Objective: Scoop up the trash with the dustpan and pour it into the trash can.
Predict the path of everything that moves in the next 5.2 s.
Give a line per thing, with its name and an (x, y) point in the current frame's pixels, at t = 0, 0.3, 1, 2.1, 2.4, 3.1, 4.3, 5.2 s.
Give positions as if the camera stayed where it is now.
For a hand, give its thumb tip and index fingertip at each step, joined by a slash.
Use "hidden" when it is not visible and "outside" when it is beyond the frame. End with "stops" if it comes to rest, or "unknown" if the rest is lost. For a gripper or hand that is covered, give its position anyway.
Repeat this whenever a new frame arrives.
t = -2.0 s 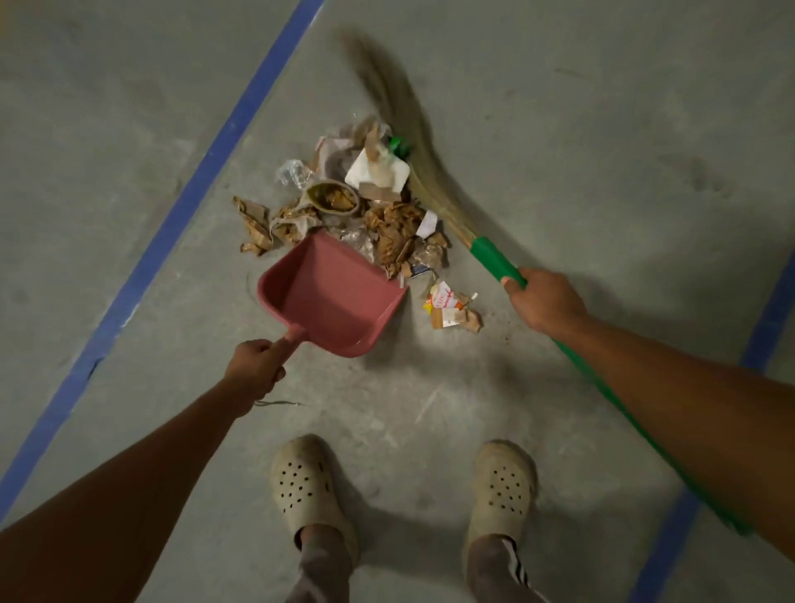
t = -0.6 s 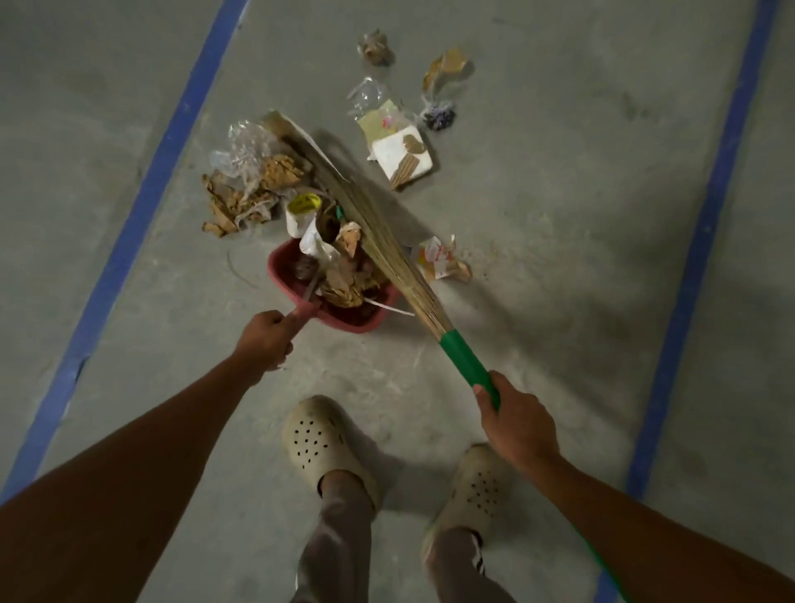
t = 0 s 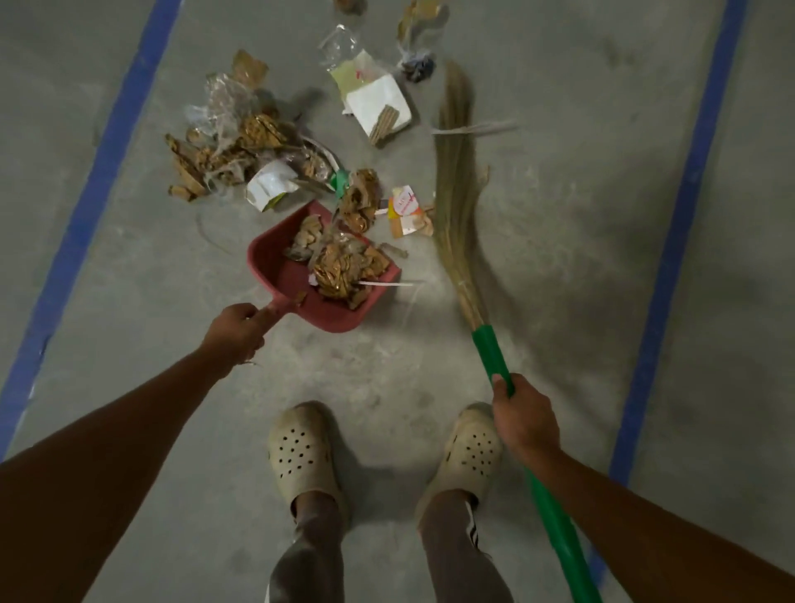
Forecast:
red plastic dustpan: (320, 271) (333, 252) (282, 230) hidden hidden hidden hidden hidden
grass broom with green handle: (483, 333) (444, 338) (407, 230) hidden hidden hidden hidden hidden
heap of brown paper and cardboard scraps: (342, 259) (334, 240) (302, 222) outside hidden hidden hidden hidden
white square foam block: (378, 106) (292, 85) (269, 63) hidden hidden hidden hidden hidden
left hand: (280, 299)/(267, 331) (310, 271)/(294, 306) (251, 253)/(239, 293) unknown
right hand: (500, 374)/(500, 394) (473, 379)/(482, 383) (423, 257)/(434, 279) unknown

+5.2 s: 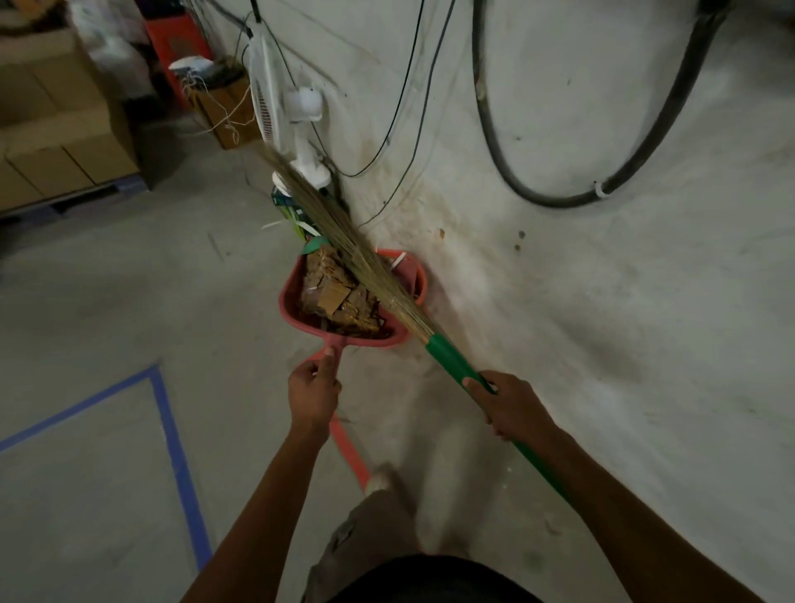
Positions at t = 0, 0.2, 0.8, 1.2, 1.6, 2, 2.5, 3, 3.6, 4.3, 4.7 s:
red plastic dustpan: (342, 302) (349, 271) (361, 244) (370, 270) (369, 262) (357, 255) (341, 235) (255, 260) outside hidden hidden
grass broom with green handle: (436, 342) (429, 304) (411, 262) (418, 271) (425, 262) (422, 257) (411, 245) (365, 265) outside outside outside
heap of brown paper and cardboard scraps: (333, 295) (342, 275) (367, 272) (377, 290) (380, 284) (387, 286) (387, 286) (387, 286) (387, 286) hidden hidden
left hand: (329, 348)/(330, 380) (336, 304)/(338, 332) (364, 251)/(358, 270) (367, 267)/(367, 280) (369, 258)/(367, 267) (362, 246)/(358, 252) (340, 242)/(335, 264) (283, 316)/(284, 329) outside unknown
right hand: (467, 378)/(467, 381) (454, 331)/(457, 333) (428, 274)/(429, 280) (432, 276)/(438, 283) (439, 266)/(447, 272) (436, 265)/(445, 272) (425, 262)/(429, 270) (391, 300)/(396, 311) outside outside outside

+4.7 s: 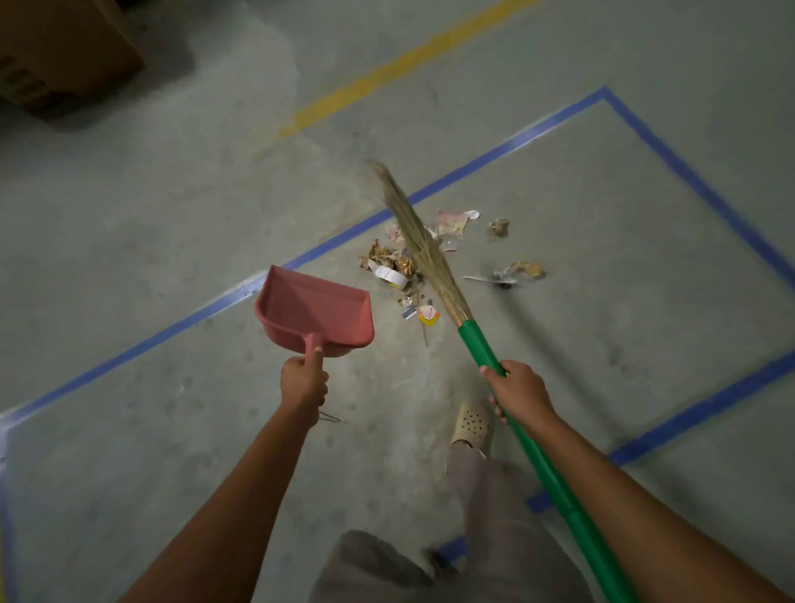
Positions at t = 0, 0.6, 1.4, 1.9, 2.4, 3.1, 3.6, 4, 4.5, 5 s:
red plastic dustpan: (314, 312) (316, 274) (350, 271) (363, 306) (401, 312) (424, 303) (428, 293) (451, 293) (436, 311) (422, 335)
grass broom with green handle: (468, 328) (379, 288) (410, 320) (422, 356) (465, 372) (500, 350) (537, 327) (482, 335) (491, 351) (479, 394)
clump of plastic wrap and brown tape: (393, 259) (393, 259) (393, 259) (393, 259) (481, 272) (491, 268) (491, 268) (458, 281) (441, 300) (429, 327)
left hand: (316, 332)/(318, 363) (311, 284)/(300, 303) (331, 281)/(322, 291) (347, 309)/(331, 319) (387, 314)/(369, 325) (406, 307)/(389, 318) (408, 292)/(392, 301) (428, 295)/(420, 302) (407, 316)/(400, 325) (397, 341)/(388, 350)
right hand: (483, 367)/(487, 383) (383, 305)/(392, 316) (407, 344)/(403, 353) (425, 374)/(429, 387) (469, 395)/(472, 404) (501, 377)/(500, 388) (536, 343)/(527, 359) (487, 356)/(488, 366) (490, 376)/(488, 384) (476, 415)/(472, 428)

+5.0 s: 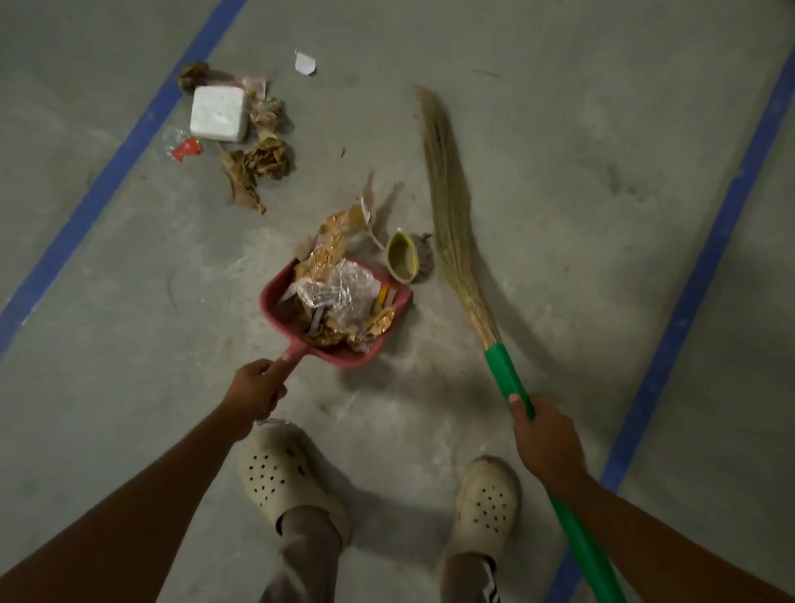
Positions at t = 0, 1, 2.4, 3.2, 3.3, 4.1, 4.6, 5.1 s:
red plastic dustpan: (335, 311) (229, 236) (180, 236) (224, 266) (230, 264) hidden hidden hidden
grass broom with green handle: (496, 353) (400, 248) (358, 222) (344, 283) (348, 282) hidden hidden hidden
clump of plastic wrap and brown tape: (338, 288) (230, 217) (184, 211) (214, 239) (215, 237) hidden hidden hidden
white square foam block: (219, 113) (219, 113) (203, 110) (294, 120) stops
left hand: (295, 352)/(288, 378) (196, 284)/(198, 328) (148, 277)/(141, 314) (213, 293)/(210, 336) (220, 292)/(218, 336) unknown
right hand: (517, 394)/(520, 418) (425, 294)/(436, 301) (395, 249)/(412, 240) (380, 308)/(398, 321) (385, 310)/(403, 325) unknown

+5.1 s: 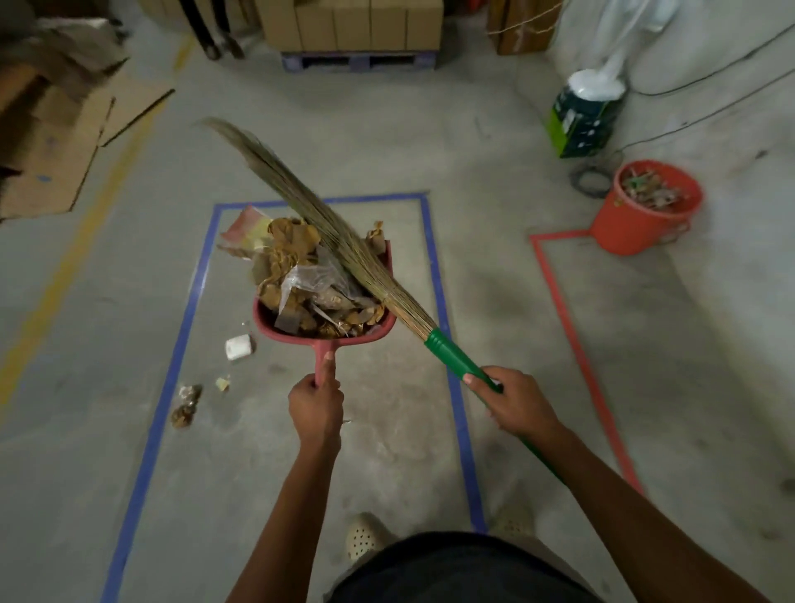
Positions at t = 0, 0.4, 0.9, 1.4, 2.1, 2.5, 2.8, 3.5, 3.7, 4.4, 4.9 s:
red plastic dustpan: (324, 298) (515, 249) (661, 177) (725, 105) (751, 99) (707, 139) (678, 162) (687, 144) (695, 128) (739, 93) (651, 110)
grass broom with green handle: (436, 338) (618, 309) (749, 245) outside outside (758, 165) (730, 175) (743, 157) (750, 152) outside (730, 116)
clump of plastic wrap and brown tape: (311, 281) (440, 237) (559, 188) (632, 146) (653, 158) (640, 191) (626, 211) (638, 204) stops
left hand: (325, 353)/(340, 384) (510, 301)/(513, 334) (645, 218)/(638, 251) (706, 132)/(690, 165) (741, 112)/(733, 130) (699, 144)/(694, 153) (674, 164)/(675, 163) (681, 145)/(688, 141) (691, 134)/(700, 130) (738, 105)/(727, 123) (669, 148)/(669, 159)
right hand: (466, 376)/(474, 393) (651, 354)/(649, 364) (775, 284)/(765, 299) outside outside (772, 173)/(768, 183) (743, 183)/(743, 191) (758, 165)/(762, 172) (766, 160)/(768, 169) outside (755, 138)/(755, 147)

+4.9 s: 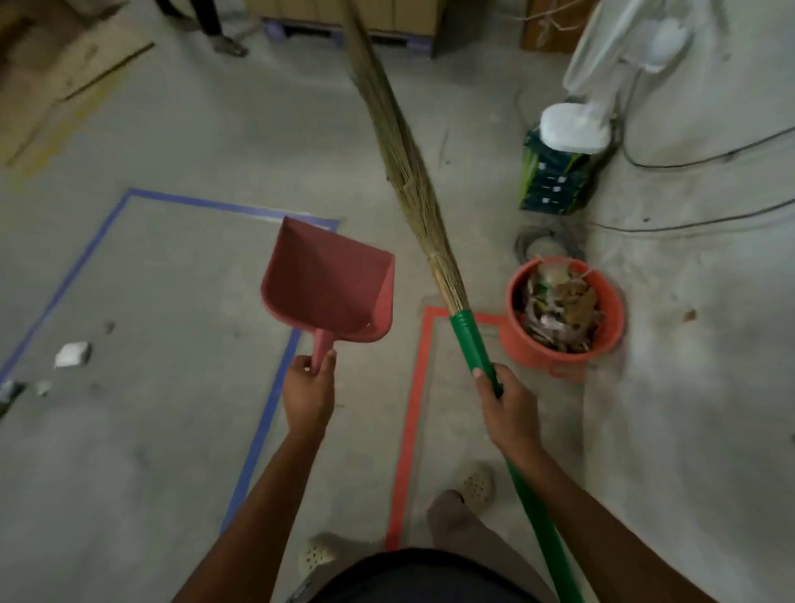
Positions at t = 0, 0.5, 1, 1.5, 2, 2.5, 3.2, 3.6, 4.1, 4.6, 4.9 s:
red plastic dustpan: (330, 282) outside outside outside outside outside outside (11, 369) (29, 381) (13, 375) (33, 387)
grass broom with green handle: (462, 320) (137, 414) outside outside outside outside (69, 343) (113, 336) (130, 340) (109, 330) (130, 349)
white square foam block: (72, 354) (72, 354) (72, 354) (72, 354) (72, 354) (72, 354) (72, 354) (86, 338) (78, 355) (78, 355) (84, 367)
crumpled brown paper ball: hidden outside outside outside outside outside (96, 390) stops
left hand: (330, 352)/(327, 369) outside outside outside outside outside outside outside outside outside (2, 400)/outside
right hand: (478, 372)/(477, 384) (166, 451)/(192, 454) outside/(13, 432) outside outside outside/(8, 423) (78, 352)/(82, 363) (121, 342)/(134, 344) (134, 347)/(147, 347) (119, 330)/(130, 323) (137, 350)/(148, 341)

